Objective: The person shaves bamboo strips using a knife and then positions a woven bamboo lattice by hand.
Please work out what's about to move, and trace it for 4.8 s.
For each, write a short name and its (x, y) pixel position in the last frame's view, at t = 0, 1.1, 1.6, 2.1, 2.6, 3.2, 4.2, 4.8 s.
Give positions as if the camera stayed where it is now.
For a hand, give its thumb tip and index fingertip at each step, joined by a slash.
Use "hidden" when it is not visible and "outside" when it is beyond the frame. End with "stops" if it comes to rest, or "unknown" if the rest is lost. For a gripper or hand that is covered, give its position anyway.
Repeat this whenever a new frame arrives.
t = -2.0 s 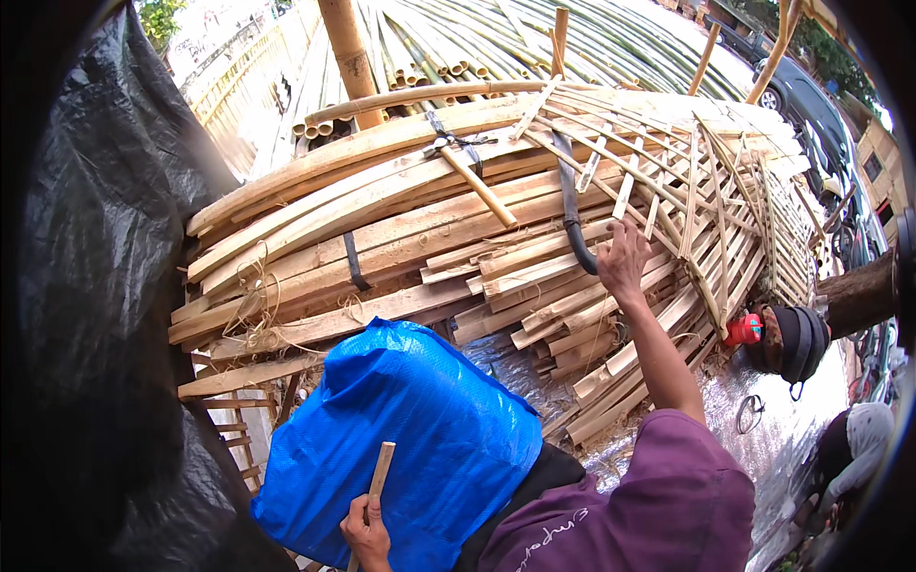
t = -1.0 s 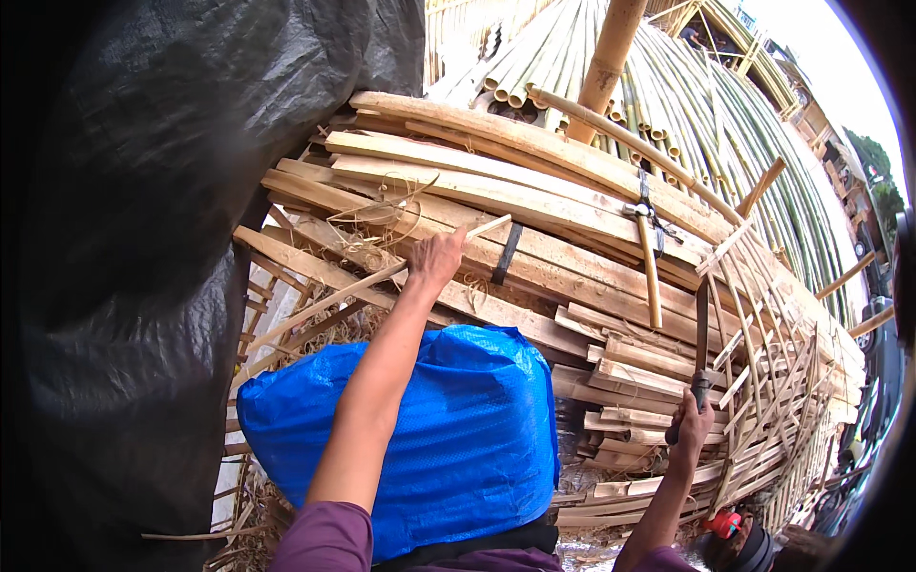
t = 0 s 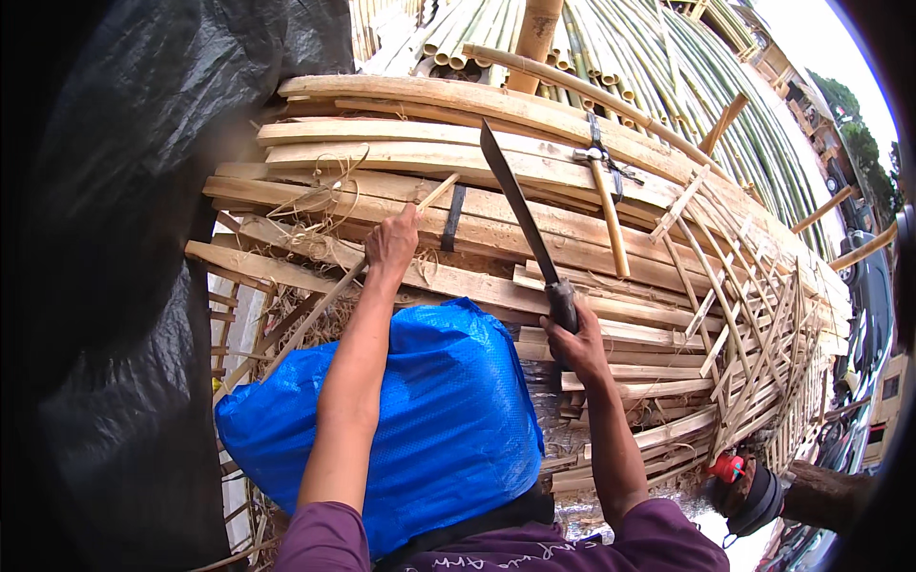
machete with black handle: (538, 246) (471, 248) (469, 245) (461, 242) (464, 243) (480, 221) (474, 230) (499, 204)
thin bamboo strip: (341, 283) (336, 287) (360, 278) (357, 280) (355, 287) (358, 289) stops
left hand: (418, 214)/(410, 218) (385, 253)/(371, 251) (393, 253)/(391, 244) (392, 253)/(393, 240) (388, 258)/(387, 245) stops
right hand: (545, 322)/(551, 317) (504, 309)/(506, 299) (500, 309)/(507, 296) (491, 307)/(501, 292) (500, 302)/(506, 293) (504, 286)/(511, 284) (499, 295)/(504, 286) (512, 278)/(523, 279)

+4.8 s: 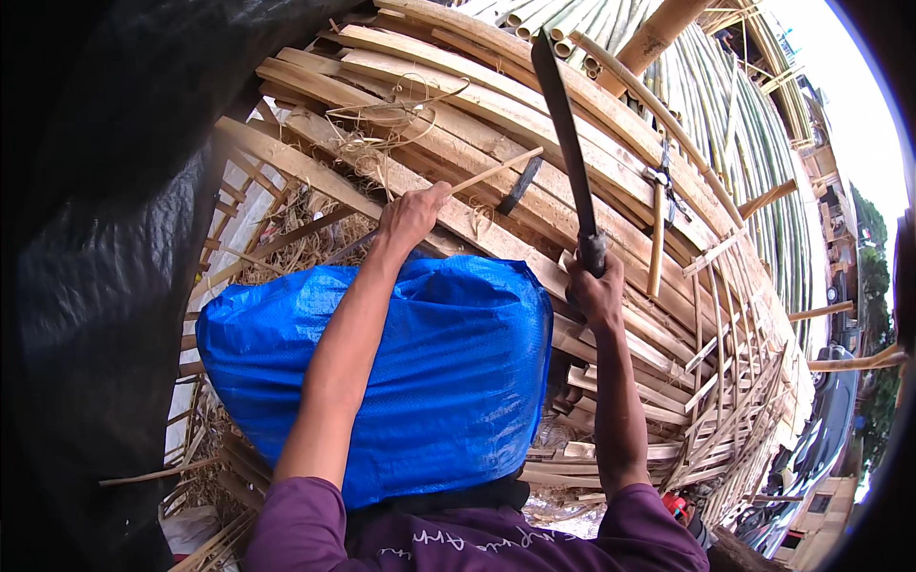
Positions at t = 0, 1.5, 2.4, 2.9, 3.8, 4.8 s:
machete with black handle: (580, 189) (544, 228) (561, 206) (549, 223) (568, 200) (555, 225)
right hand: (565, 262)/(575, 267) (551, 290)/(557, 293) (562, 280)/(570, 283) (558, 292)/(564, 293) (564, 280)/(573, 281) (550, 287)/(562, 290)

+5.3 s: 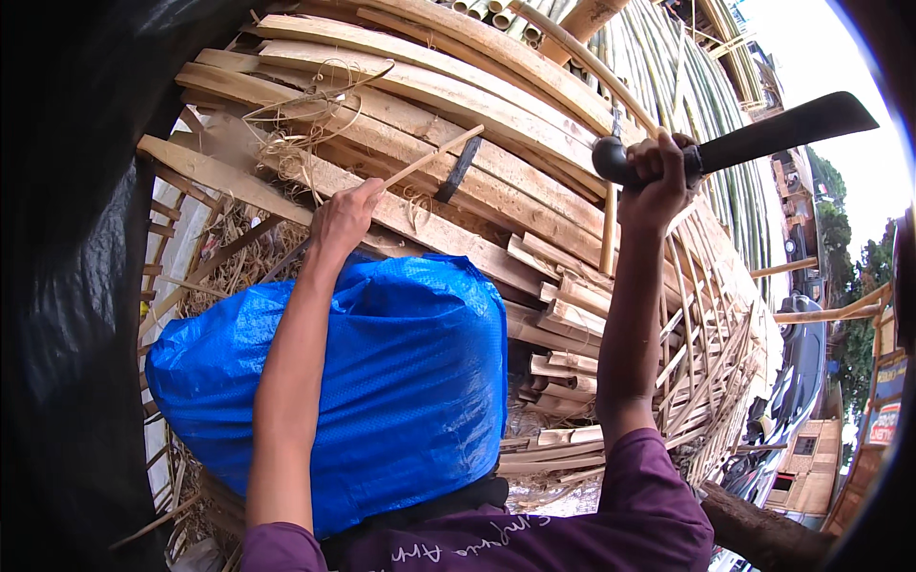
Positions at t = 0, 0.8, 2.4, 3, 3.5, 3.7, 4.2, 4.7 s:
machete with black handle: (730, 149) (733, 137) (514, 199) (503, 191) (488, 215) stops
left hand: (380, 194)/(379, 182) (379, 193)/(376, 183) (375, 197)/(381, 183) (380, 197)/(382, 185) (382, 196)/(382, 184) (387, 197)/(385, 187) (387, 199)/(387, 187) (376, 208)/(362, 192)
right hand: (671, 133)/(685, 142) (662, 132)/(671, 143) (516, 281)/(529, 289) (502, 277)/(514, 287) (503, 284)/(512, 293) (501, 290)/(510, 295) (503, 278)/(514, 285) (499, 285)/(508, 293)

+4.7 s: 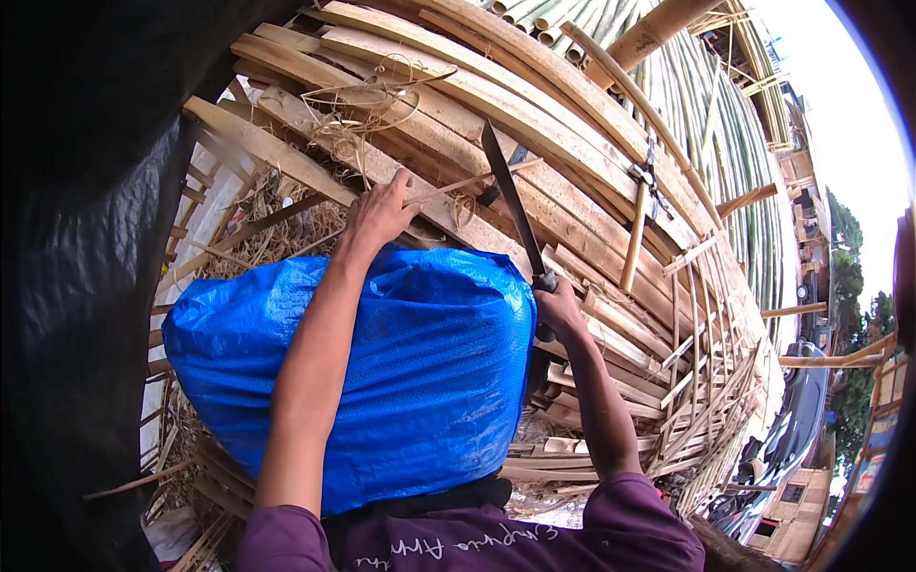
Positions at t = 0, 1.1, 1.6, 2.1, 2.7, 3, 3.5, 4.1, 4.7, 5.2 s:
machete with black handle: (524, 229) (536, 200) (540, 182) (557, 150) (540, 161) (549, 148) (564, 129) (525, 147) (552, 136) (546, 134)
thin bamboo strip: (394, 210) (378, 195) (383, 181) (384, 161) (385, 161) (380, 154) (388, 124) (390, 126) (388, 125) (387, 134)
left hand: (422, 203)/(409, 186) (382, 192)/(359, 206) (392, 178)/(368, 189) (393, 159)/(364, 165) (394, 159)/(365, 161) (392, 152)/(359, 159) (387, 127)/(353, 140) (396, 130)/(361, 140) (388, 128)/(361, 137) (391, 134)/(349, 150)
right hand: (527, 292)/(535, 300) (548, 266)/(551, 266) (540, 237)/(545, 242) (554, 221)/(558, 224) (547, 219)/(553, 226) (542, 212)/(545, 213) (537, 193)/(552, 192) (533, 205)/(547, 196) (547, 188)/(560, 180) (543, 190)/(555, 183)

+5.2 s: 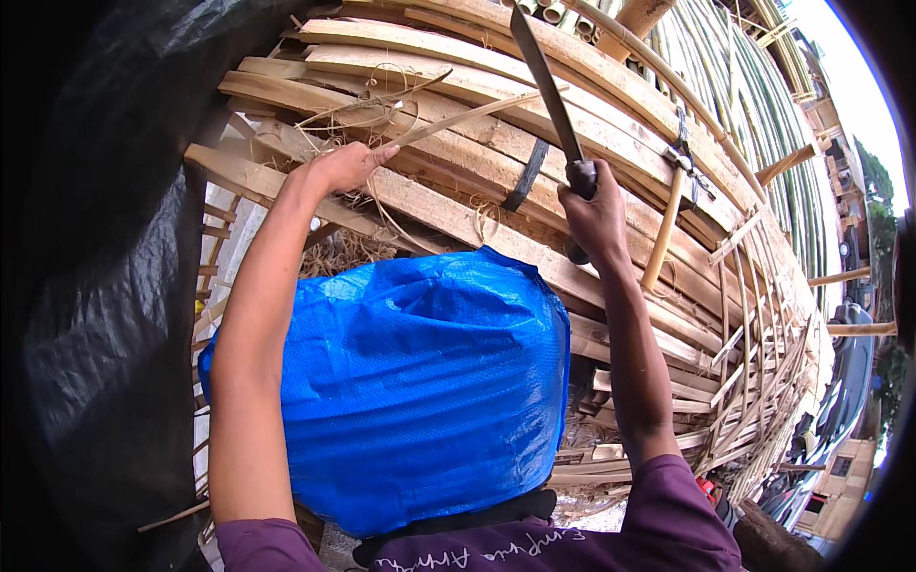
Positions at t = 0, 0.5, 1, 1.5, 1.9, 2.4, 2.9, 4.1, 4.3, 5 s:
machete with black handle: (563, 123) (557, 135) (536, 142) (553, 140) (560, 147) (580, 126) (574, 125) (545, 140) stops
thin bamboo strip: (392, 146) (388, 137) (393, 143) (393, 127) (398, 122) (398, 142) (391, 141) (398, 132) stops
left hand: (396, 145)/(356, 169) (395, 142)/(346, 172) (393, 142)/(345, 169) (383, 131)/(360, 142) (382, 124)/(362, 134) (387, 146)/(376, 154) (383, 139)/(370, 144) (385, 133)/(374, 135) stops
right hand: (568, 186)/(580, 177) (563, 193)/(575, 184) (551, 207)/(564, 190) (546, 180)/(567, 178) (564, 180)/(573, 189) (583, 167)/(580, 172) (581, 162)/(587, 168) (559, 182)/(573, 185) (562, 176)/(564, 190) (567, 174)/(571, 189)

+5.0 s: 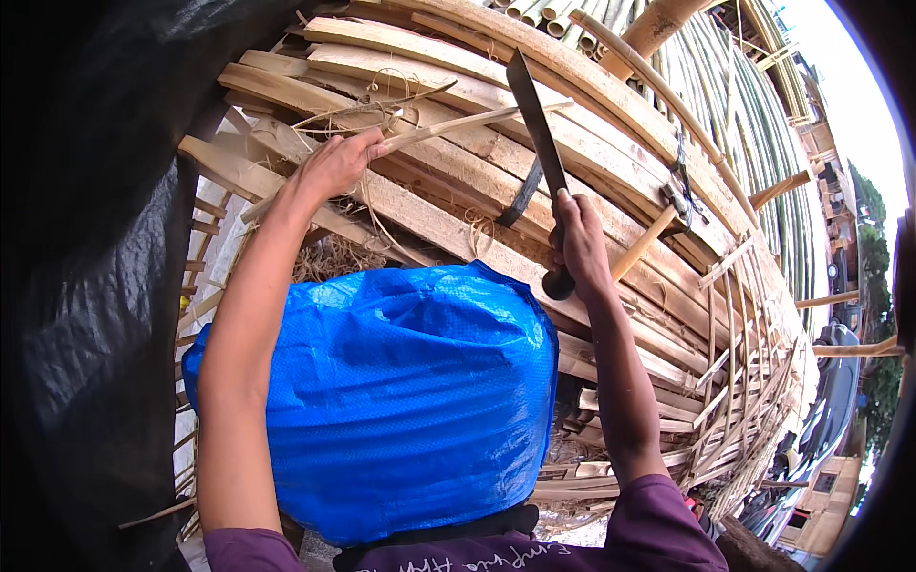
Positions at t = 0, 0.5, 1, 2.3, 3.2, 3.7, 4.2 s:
machete with black handle: (550, 160) (553, 167) (622, 114) (587, 118) (548, 150) (582, 168) (549, 154)
left hand: (386, 142)/(374, 143) (383, 145)/(371, 146) (379, 144)/(367, 147) (375, 144)/(365, 144) (360, 164)/(367, 155) (369, 165)/(353, 164) (379, 142)/(375, 136)
right hand: (565, 195)/(567, 210) (557, 200)/(572, 212) (613, 161)/(604, 180) (593, 175)/(593, 192) (564, 187)/(569, 205) (597, 203)/(578, 225) (557, 195)/(568, 197)

